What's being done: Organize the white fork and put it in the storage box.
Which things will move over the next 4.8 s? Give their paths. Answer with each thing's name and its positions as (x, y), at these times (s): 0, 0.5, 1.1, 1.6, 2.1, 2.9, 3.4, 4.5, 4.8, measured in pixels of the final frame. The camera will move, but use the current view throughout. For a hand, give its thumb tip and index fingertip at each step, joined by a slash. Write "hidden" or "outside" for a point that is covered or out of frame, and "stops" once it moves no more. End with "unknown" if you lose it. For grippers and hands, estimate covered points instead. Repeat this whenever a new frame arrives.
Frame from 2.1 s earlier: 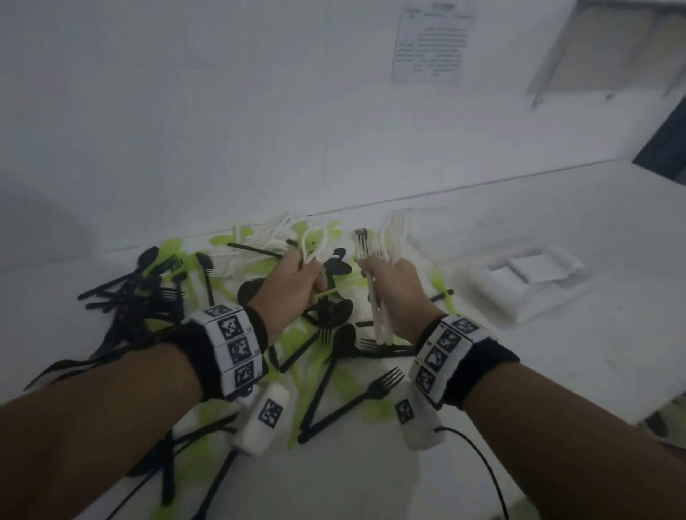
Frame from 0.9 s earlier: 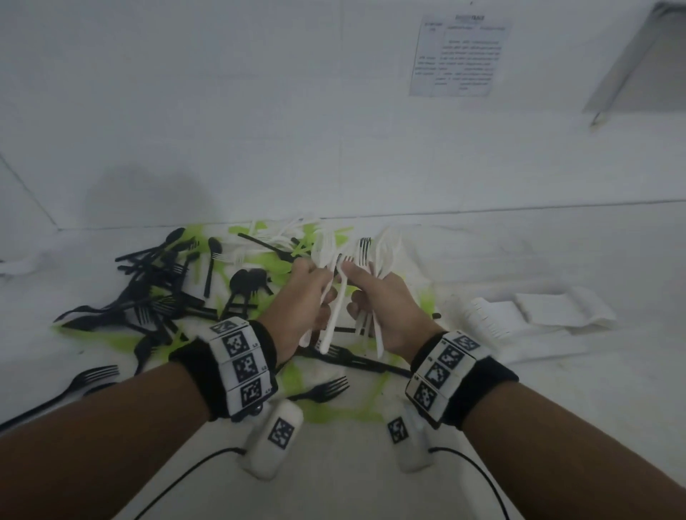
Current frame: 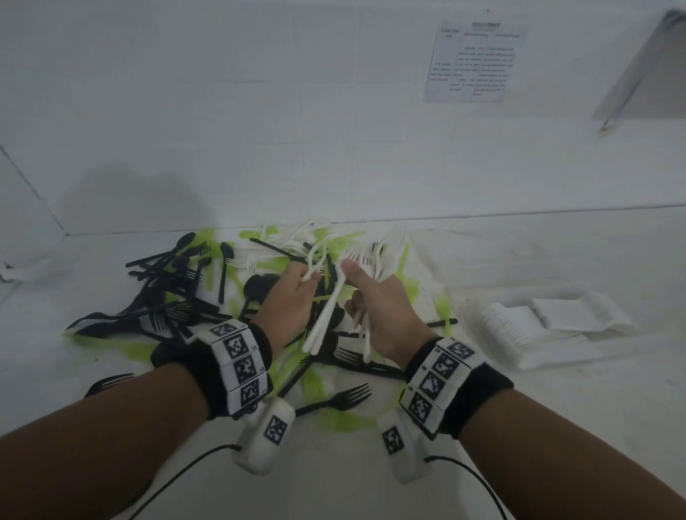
bunch of white plastic forks: (359, 287) (358, 291) (348, 295) (367, 283) (334, 291) (336, 298) (346, 302) (343, 306) (337, 304)
small bunch of white plastic forks: (315, 268) (325, 278) (328, 301) (309, 264) (322, 281) (312, 277) (305, 273) (312, 279) (310, 280)
left hand: (315, 272)/(318, 284) (335, 282)/(337, 284) (336, 285)/(351, 269) (316, 278)/(317, 269) (335, 279)/(327, 275) (313, 284)/(311, 290) (322, 281)/(312, 281) (324, 265)/(325, 273) (324, 275)/(317, 274)
right hand: (345, 263)/(349, 277) (349, 271)/(342, 277) (344, 264)/(336, 269) (351, 251)/(343, 277) (330, 258)/(302, 273) (321, 273)/(305, 286) (335, 281)/(343, 280) (336, 278)/(330, 279) (325, 281)/(311, 293)

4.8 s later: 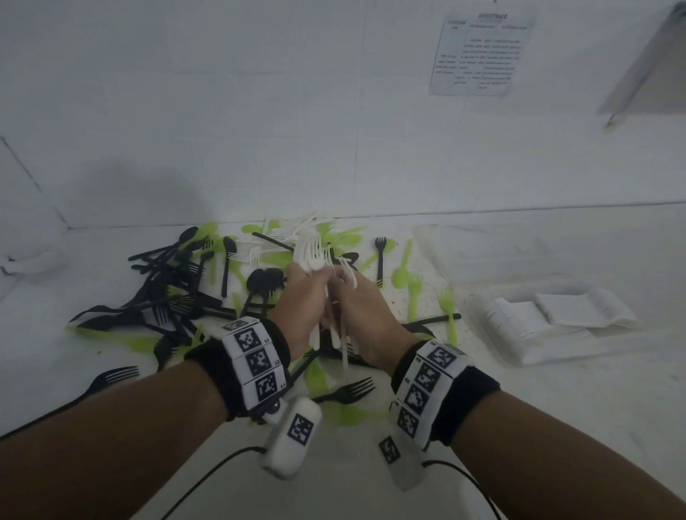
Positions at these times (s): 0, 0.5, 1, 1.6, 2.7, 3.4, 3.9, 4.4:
bunch of white plastic forks: (341, 298) (337, 296) (390, 285) (396, 296) (373, 292) (349, 289) (484, 287) (636, 316)
small bunch of white plastic forks: (314, 273) (316, 268) (320, 292) (369, 287) hidden hidden hidden hidden
left hand: (328, 268)/(321, 268) (334, 255)/(353, 271) (324, 257)/(335, 277) (373, 273)/(375, 271) (379, 279)/(386, 289) (336, 299)/(344, 291) (474, 293)/(478, 277) (628, 317)/(608, 307)
right hand: (329, 275)/(315, 287) (328, 286)/(317, 298) (369, 264)/(381, 256) (389, 269)/(387, 246) (371, 257)/(353, 255) (382, 288)/(372, 276) (519, 291)/(502, 270) (656, 314)/(637, 305)

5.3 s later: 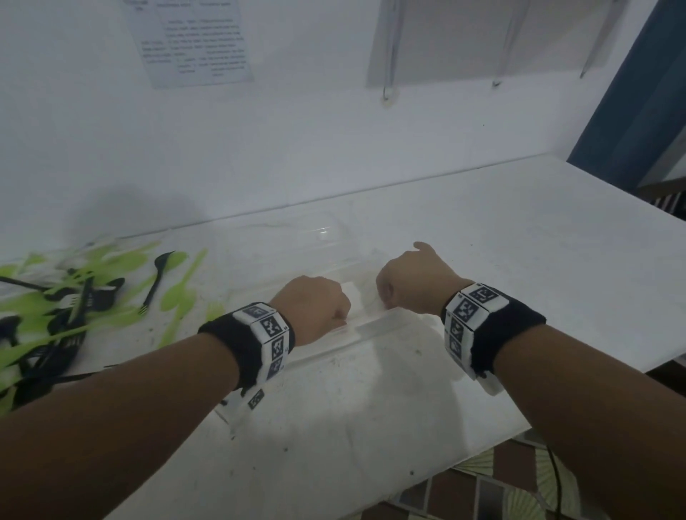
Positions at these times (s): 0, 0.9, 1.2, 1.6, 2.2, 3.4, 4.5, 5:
bunch of white plastic forks: (359, 297) (310, 312) hidden hidden hidden hidden hidden hidden
handful of white plastic forks: hidden hidden hidden hidden hidden outside (66, 259) (12, 240)
handful of white plastic forks: hidden hidden hidden (29, 306) (9, 307) outside outside outside
left hand: (345, 317)/(335, 324) (206, 277)/(196, 246) (71, 313)/(59, 282) outside (18, 317)/outside outside outside outside
right hand: (395, 291)/(396, 299) (237, 246)/(257, 227) (92, 276)/(136, 261) (56, 294)/(86, 286) (98, 279)/(124, 274) (53, 274)/(67, 272) (111, 262)/(105, 249) (48, 254)/(63, 254)

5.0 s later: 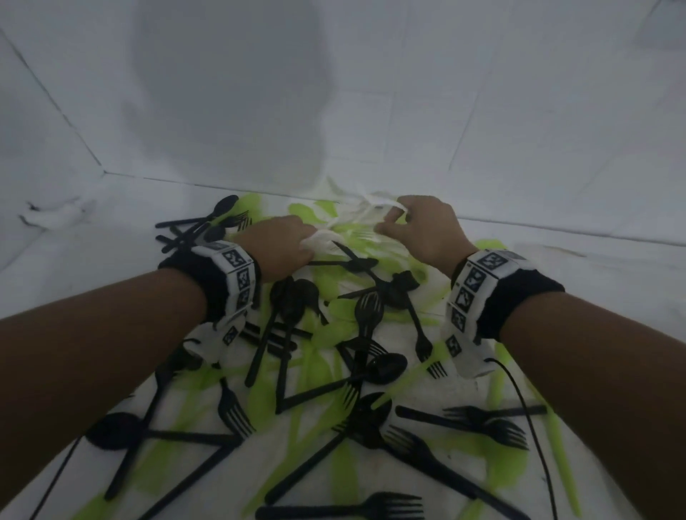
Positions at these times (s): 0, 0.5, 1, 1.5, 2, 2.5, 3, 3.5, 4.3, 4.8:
handful of white plastic forks: (375, 207) (380, 180) (345, 220) (320, 193) (342, 207) (341, 219) (379, 202) (344, 196) (367, 164) (444, 224)
handful of white plastic forks: (319, 240) (291, 243) (257, 284) (256, 281) (296, 284) (286, 297) (333, 240) (309, 232) (277, 223) (370, 225)
left hand: (314, 248)/(306, 244) (278, 242)/(253, 246) (243, 285)/(246, 288) (233, 272)/(243, 268) (265, 264)/(279, 269) (267, 273)/(277, 273) (330, 250)/(318, 253) (316, 245)/(293, 251) (287, 232)/(290, 238) (360, 233)/(347, 240)
right hand: (376, 224)/(391, 229) (386, 188)/(392, 199) (353, 246)/(339, 241) (317, 214)/(332, 207) (352, 230)/(375, 237) (354, 233)/(360, 237) (384, 215)/(397, 226) (357, 213)/(365, 223) (364, 173)/(362, 183) (434, 233)/(430, 235)

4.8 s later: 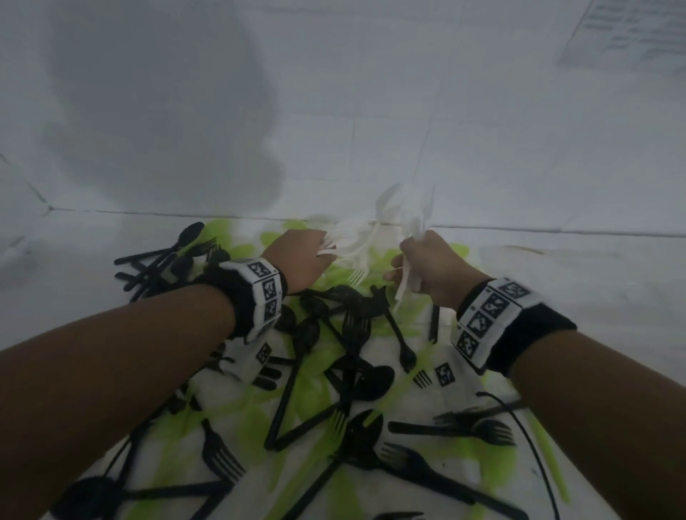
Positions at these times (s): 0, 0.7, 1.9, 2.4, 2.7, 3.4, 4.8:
handful of white plastic forks: (414, 236) (377, 214) (383, 215) (337, 213) (327, 220) (392, 231) (455, 415)
handful of white plastic forks: (343, 242) (304, 215) (331, 231) (266, 252) (237, 256) (271, 256) (355, 428)
left hand: (333, 251)/(321, 259) (314, 248)/(322, 244) (321, 242)/(316, 236) (266, 274)/(246, 269) (239, 277)/(228, 278) (296, 274)/(270, 289) (393, 417)/(401, 436)
right hand: (405, 244)/(401, 246) (386, 242)/(374, 238) (389, 233)/(399, 245) (356, 224)/(352, 227) (355, 226)/(341, 226) (388, 258)/(392, 243) (414, 373)/(417, 416)

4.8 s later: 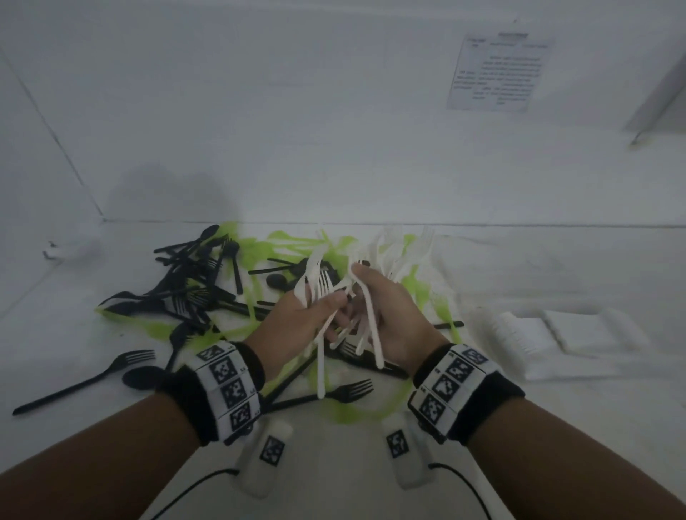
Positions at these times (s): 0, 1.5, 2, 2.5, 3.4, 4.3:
handful of white plastic forks: (375, 289) (369, 289) (388, 289) (358, 294) (349, 295) (359, 289)
handful of white plastic forks: (318, 300) (340, 285) (285, 284) (308, 292) (299, 290) (300, 296)
left hand: (339, 290)/(347, 308) (352, 290)/(354, 303) (312, 269)/(299, 272) (315, 282)/(325, 282) (305, 287)/(312, 291) (298, 276)/(317, 288)
right hand: (352, 268)/(353, 289) (353, 271)/(343, 287) (385, 259)/(375, 269) (343, 275)/(330, 286) (331, 269)/(321, 280) (352, 257)/(341, 268)

